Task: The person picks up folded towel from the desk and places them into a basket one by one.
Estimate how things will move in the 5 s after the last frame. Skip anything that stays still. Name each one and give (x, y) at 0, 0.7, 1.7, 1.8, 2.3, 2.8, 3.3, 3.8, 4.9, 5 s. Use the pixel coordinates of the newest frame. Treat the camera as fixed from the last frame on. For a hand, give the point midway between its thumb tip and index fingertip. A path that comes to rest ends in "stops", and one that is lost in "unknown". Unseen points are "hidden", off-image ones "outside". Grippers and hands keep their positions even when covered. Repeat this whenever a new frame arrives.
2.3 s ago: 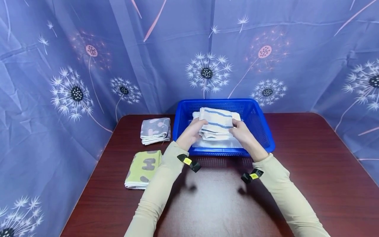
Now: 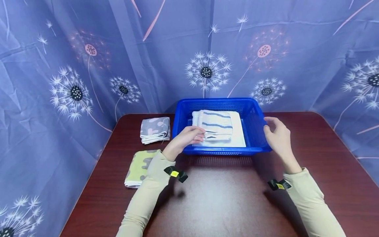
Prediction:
green towel with gray patches: (140, 167) (140, 167) (140, 167) (140, 167) (140, 167) (140, 167) (147, 168) (149, 170) (159, 176) (160, 175)
left hand: (206, 131) (192, 126) (153, 130) (151, 133) (144, 141) (139, 150) (141, 153) (143, 155) (150, 160) (151, 160)
right hand: (268, 122) (268, 131) (267, 136) (266, 136) stops

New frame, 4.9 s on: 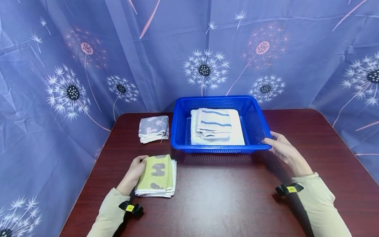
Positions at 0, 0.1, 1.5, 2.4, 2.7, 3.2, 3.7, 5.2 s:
green towel with gray patches: (156, 176) (157, 176) (175, 180) (186, 182) (188, 182) (193, 183) (197, 182) (209, 181)
left hand: (149, 159) (149, 159) (167, 162) (178, 163) (179, 164) (185, 164) (190, 163) (201, 161)

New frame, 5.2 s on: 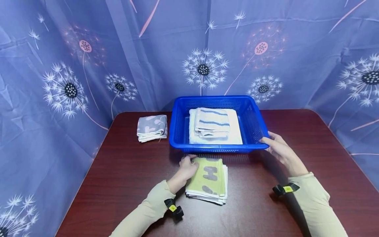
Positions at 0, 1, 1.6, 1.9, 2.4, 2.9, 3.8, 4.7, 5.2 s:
green towel with gray patches: (207, 180) (212, 180) (212, 179) (212, 179) (212, 179) (212, 179) (214, 180) (214, 176) (215, 175)
left hand: (199, 161) (200, 161) (192, 167) (193, 167) (194, 167) (194, 167) (200, 167) (201, 160) (200, 158)
right hand: (260, 136) (261, 135) (272, 144) (262, 154) (239, 167) (234, 168) (229, 170) (228, 161) (228, 158)

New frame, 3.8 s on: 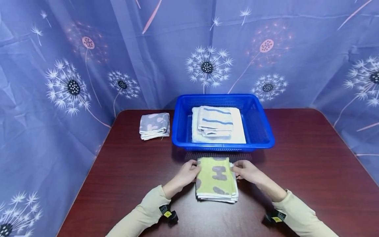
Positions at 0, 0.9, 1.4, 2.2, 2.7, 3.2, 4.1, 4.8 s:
green towel with gray patches: (217, 179) (217, 175) (218, 175) (218, 170) (219, 162) (221, 151) (220, 136) (219, 125)
left hand: (203, 166) (204, 159) (203, 158) (202, 153) (202, 146) (205, 136) (205, 126) (205, 118)
right hand: (232, 170) (231, 161) (231, 157) (232, 152) (234, 143) (233, 136) (234, 124) (236, 116)

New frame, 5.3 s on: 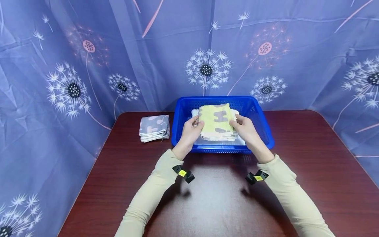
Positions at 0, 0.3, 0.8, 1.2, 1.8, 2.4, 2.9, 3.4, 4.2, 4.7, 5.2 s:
left hand: (203, 118) (203, 118) (204, 120) (204, 118) (201, 121) (199, 125) (195, 127) (172, 119) (152, 127) (149, 130) (142, 129)
right hand: (233, 117) (233, 118) (233, 120) (233, 118) (233, 119) (237, 122) (245, 126) (268, 120) (267, 133) (264, 137) (264, 137)

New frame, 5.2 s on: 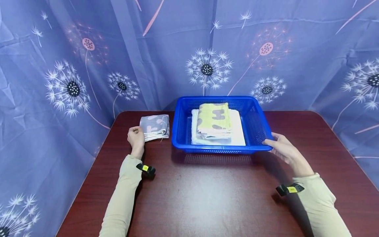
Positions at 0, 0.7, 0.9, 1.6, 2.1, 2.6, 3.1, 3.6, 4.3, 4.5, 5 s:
gray towel with pink pattern: (155, 127) (155, 127) (155, 127) (155, 127) (156, 127) (157, 128) (157, 132) (157, 134) (157, 138) (157, 140) (157, 144)
left hand: (142, 129) (139, 126) (140, 125) (147, 127) (144, 126) (144, 124) (144, 126) (144, 128) (143, 132) (143, 133) (143, 137)

